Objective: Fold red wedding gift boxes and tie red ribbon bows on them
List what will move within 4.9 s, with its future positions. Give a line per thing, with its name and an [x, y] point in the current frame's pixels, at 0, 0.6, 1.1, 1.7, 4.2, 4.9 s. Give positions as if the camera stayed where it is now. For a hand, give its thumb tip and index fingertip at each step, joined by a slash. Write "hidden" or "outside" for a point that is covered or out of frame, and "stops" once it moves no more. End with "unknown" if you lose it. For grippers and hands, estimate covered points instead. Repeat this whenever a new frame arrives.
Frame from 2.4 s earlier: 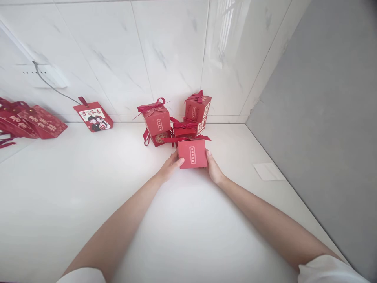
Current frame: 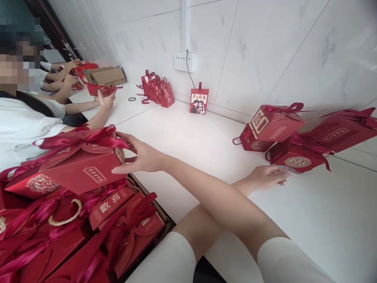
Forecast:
tall red gift box with ribbon bow: [80, 167] [117, 239] [154, 220] [154, 220] hidden hidden
left hand: [292, 176]/[292, 178] [291, 176]/[291, 177] [289, 167]/[288, 170] [282, 164]/[286, 171] unknown
right hand: [109, 184]/[110, 134] [148, 249]/[129, 180] [281, 151]/[275, 121] [239, 220]/[213, 136] [292, 162]/[282, 155] [341, 142]/[323, 136]

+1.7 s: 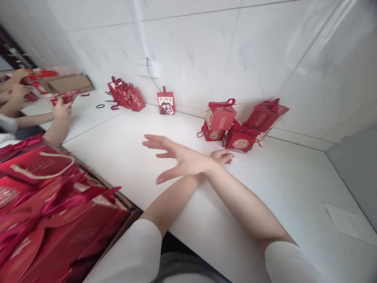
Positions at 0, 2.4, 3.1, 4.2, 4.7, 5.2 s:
small red gift box with gold emblem, cord handle and ribbon: [240, 139] [240, 139] [236, 141] [251, 162] [240, 163] [245, 163]
right hand: [158, 187]/[142, 132] [218, 146]/[213, 142] [249, 128]/[247, 125] [259, 142]/[255, 147] [251, 161]/[244, 158] [267, 156]/[266, 162]

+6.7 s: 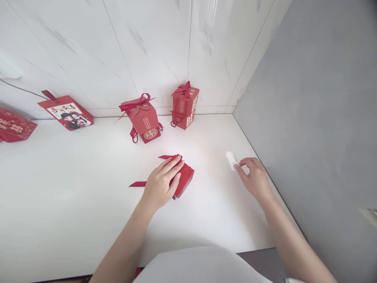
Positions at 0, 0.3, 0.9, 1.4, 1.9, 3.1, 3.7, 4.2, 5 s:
small red gift box with gold emblem, cord handle and ribbon: [180, 178] [177, 180] [179, 180] [183, 177] [177, 174] [174, 180] stops
white tissue: [233, 161] [187, 170] [186, 174] [247, 151] [252, 168] stops
left hand: [177, 174]/[185, 162] [173, 178]/[184, 162] [174, 178]/[186, 162] [176, 176]/[186, 160] [167, 171]/[168, 157] [159, 174]/[156, 178] [162, 176]/[157, 188] [162, 175]/[160, 187] [162, 174]/[155, 186]
right hand: [238, 167]/[238, 168] [190, 190]/[179, 185] [192, 183]/[183, 182] [248, 156]/[243, 149] [223, 170]/[217, 168] [184, 168]/[193, 176] [182, 172]/[186, 180] [184, 176]/[186, 178] [182, 171]/[175, 176]

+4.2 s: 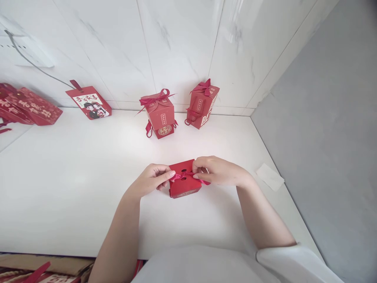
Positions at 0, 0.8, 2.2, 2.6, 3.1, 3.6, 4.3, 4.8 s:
small red gift box with gold emblem, cord handle and ribbon: [184, 178] [185, 177] [188, 184] [184, 184] [186, 179] [186, 190] [191, 186] [187, 171]
left hand: [176, 171]/[172, 183] [176, 171]/[167, 181] [175, 175]/[175, 181] [172, 169]/[165, 179] [175, 176]/[165, 188] [163, 184]/[162, 190] [171, 190]/[161, 199] [179, 178]/[173, 187]
right hand: [198, 176]/[200, 178] [196, 170]/[189, 175] [201, 176]/[203, 181] [197, 172]/[208, 177] [197, 167]/[206, 176] [201, 176]/[204, 182] [211, 166]/[210, 171] [210, 172]/[211, 176]

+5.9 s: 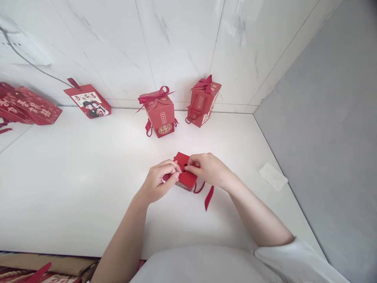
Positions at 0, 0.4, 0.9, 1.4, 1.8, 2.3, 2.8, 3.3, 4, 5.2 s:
small red gift box with gold emblem, cord handle and ribbon: [186, 172] [187, 176] [192, 179] [190, 177] [191, 177] [191, 177] [189, 174] [193, 189] [195, 193] [189, 177]
left hand: [176, 174]/[174, 184] [175, 171]/[172, 181] [175, 174]/[170, 182] [180, 173]/[178, 178] [180, 167]/[179, 173] [178, 166]/[175, 172] [175, 168]/[172, 175] [179, 188]/[174, 197] [181, 218]/[166, 213] [172, 173]/[172, 167]
right hand: [188, 167]/[192, 173] [189, 170]/[192, 177] [193, 172]/[197, 177] [194, 172]/[199, 177] [196, 164]/[202, 169] [196, 163]/[201, 169] [197, 162]/[202, 168] [199, 175]/[203, 178] [197, 174]/[200, 179] [200, 167]/[202, 169]

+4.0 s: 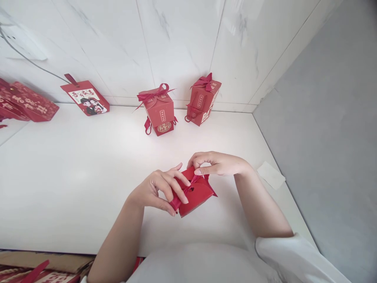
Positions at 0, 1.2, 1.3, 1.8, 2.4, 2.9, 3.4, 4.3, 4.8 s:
small red gift box with gold emblem, cord handle and ribbon: [194, 192] [188, 176] [188, 176] [187, 178] [189, 175] [192, 178] [189, 182] [195, 174] [191, 178]
left hand: [179, 217]/[164, 211] [170, 171]/[170, 166] [171, 173]/[171, 169] [171, 168]/[170, 172] [169, 169]/[164, 180] [170, 169]/[177, 168] [163, 165]/[174, 164] [174, 164]/[175, 180] [181, 174]/[176, 185]
right hand: [196, 173]/[198, 178] [199, 165]/[200, 168] [199, 166]/[200, 167] [200, 175]/[208, 172] [203, 169]/[212, 168] [200, 172]/[205, 172] [202, 174]/[209, 174] [202, 168]/[204, 171] [196, 172]/[195, 172]

